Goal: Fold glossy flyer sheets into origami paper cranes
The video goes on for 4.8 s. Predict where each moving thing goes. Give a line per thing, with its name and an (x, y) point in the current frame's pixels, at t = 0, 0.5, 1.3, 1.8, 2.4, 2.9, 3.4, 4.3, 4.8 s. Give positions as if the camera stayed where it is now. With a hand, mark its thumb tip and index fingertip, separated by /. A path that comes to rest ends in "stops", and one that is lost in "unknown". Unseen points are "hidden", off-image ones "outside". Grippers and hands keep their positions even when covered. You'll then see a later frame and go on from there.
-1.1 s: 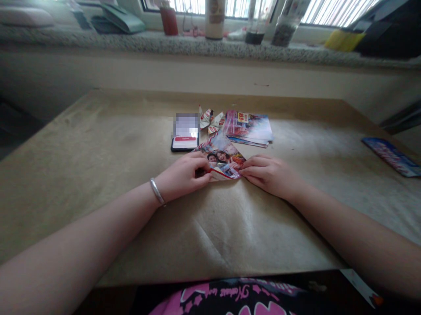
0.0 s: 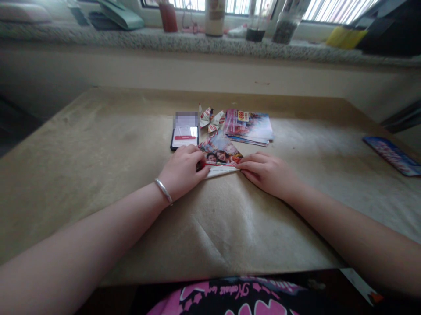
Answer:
left hand: (211, 166)/(204, 167) (211, 176)/(213, 170) (210, 172)/(213, 165) (211, 172)/(216, 164) (211, 171)/(217, 163) (215, 174)/(217, 163) (219, 179)/(219, 163) (221, 181)/(224, 163) (221, 182)/(224, 164)
right hand: (243, 171)/(236, 169) (245, 171)/(238, 170) (244, 169)/(237, 168) (240, 168)/(229, 163) (240, 168)/(229, 163) (241, 167)/(228, 163) (245, 164)/(237, 165) (245, 165)/(235, 164) (246, 167)/(237, 168)

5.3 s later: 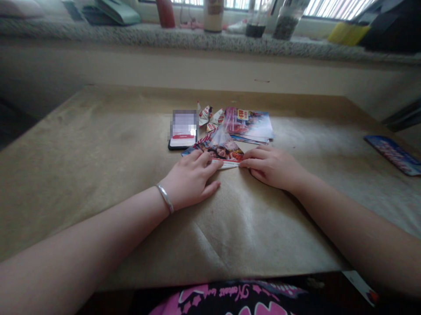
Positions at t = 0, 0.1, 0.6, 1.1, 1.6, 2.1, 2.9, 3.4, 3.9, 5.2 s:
left hand: (220, 182)/(223, 163) (221, 182)/(224, 163) (220, 183)/(223, 163) (219, 183)/(221, 164) (219, 183)/(221, 164) (219, 183)/(222, 163) (220, 183)/(223, 164) (218, 184)/(224, 167) (212, 182)/(227, 168) (198, 177)/(211, 176)
right hand: (250, 167)/(240, 168) (252, 168)/(242, 167) (258, 165)/(247, 167) (263, 165)/(253, 166) (265, 162)/(256, 166) (255, 169)/(242, 168) (245, 172)/(229, 170) stops

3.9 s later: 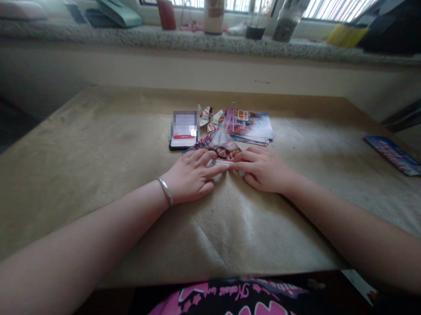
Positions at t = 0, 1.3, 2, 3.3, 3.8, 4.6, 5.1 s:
left hand: (213, 182)/(228, 168) (199, 176)/(212, 175) (198, 178)/(209, 179) (196, 179)/(211, 178) (196, 177)/(204, 180) (192, 175)/(200, 182) (198, 171)/(203, 174)
right hand: (244, 173)/(228, 169) (247, 173)/(231, 169) (245, 174)/(230, 169) (237, 177)/(220, 175) (248, 171)/(233, 169) (266, 163)/(256, 167) (263, 161)/(257, 164)

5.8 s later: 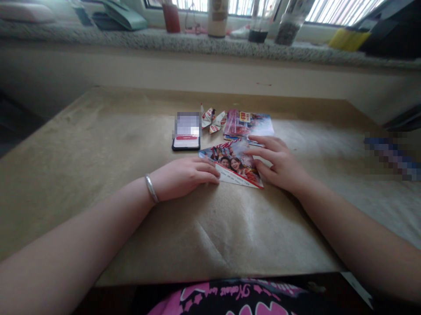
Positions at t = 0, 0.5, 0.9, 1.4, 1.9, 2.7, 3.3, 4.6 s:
partly folded glossy flyer sheet: (232, 163) (236, 173) (229, 168) (231, 164) (233, 159) (238, 158) (242, 161) (238, 158)
left hand: (210, 178)/(221, 185) (211, 174)/(220, 177) (210, 173)/(215, 162) (217, 189)/(228, 172) (214, 174)/(216, 171) (215, 181)/(224, 172) (216, 183)/(226, 173) (217, 185)/(230, 171)
right hand: (257, 161)/(243, 155) (254, 165)/(246, 163) (249, 171)/(243, 167) (246, 170)/(241, 162) (246, 178)/(242, 171) (251, 173)/(250, 177) (250, 162)/(252, 167) (240, 166)/(237, 159)

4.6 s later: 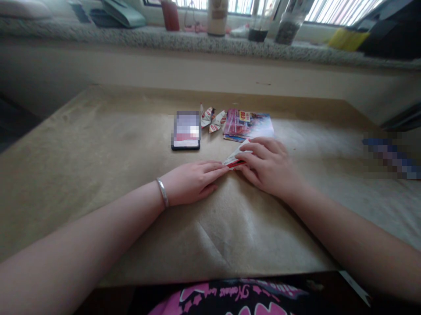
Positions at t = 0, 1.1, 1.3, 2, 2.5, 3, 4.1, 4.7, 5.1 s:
partly folded glossy flyer sheet: (238, 157) (234, 157) (233, 158) (229, 161) (228, 161) (227, 162) (227, 163) (243, 148) (230, 161)
left hand: (217, 185)/(230, 171) (217, 182)/(225, 174) (217, 182)/(224, 174) (216, 181)/(221, 175) (214, 180)/(221, 175) (214, 178)/(219, 175) (206, 178)/(218, 177) (209, 177)/(216, 175) (213, 181)/(218, 174)
right hand: (240, 166)/(237, 159) (230, 165)/(233, 166) (230, 165)/(232, 165) (227, 166)/(232, 165) (225, 166)/(230, 166) (225, 166)/(229, 167) (227, 167)/(230, 168) (222, 166)/(225, 167) (229, 166)/(230, 166)

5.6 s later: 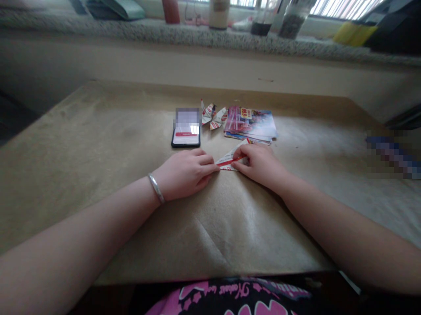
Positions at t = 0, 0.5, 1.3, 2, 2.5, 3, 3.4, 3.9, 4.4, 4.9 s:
partly folded glossy flyer sheet: (233, 157) (230, 159) (241, 151) (240, 150) (240, 154) (233, 151) stops
right hand: (234, 163)/(234, 161) (233, 165)/(232, 165) (236, 174)/(223, 168) (237, 175)/(224, 169) (246, 174)/(233, 170) (240, 171)/(228, 168) (245, 170)/(232, 168) (248, 169)/(237, 167) (255, 168)/(242, 167) (264, 168)/(249, 166)

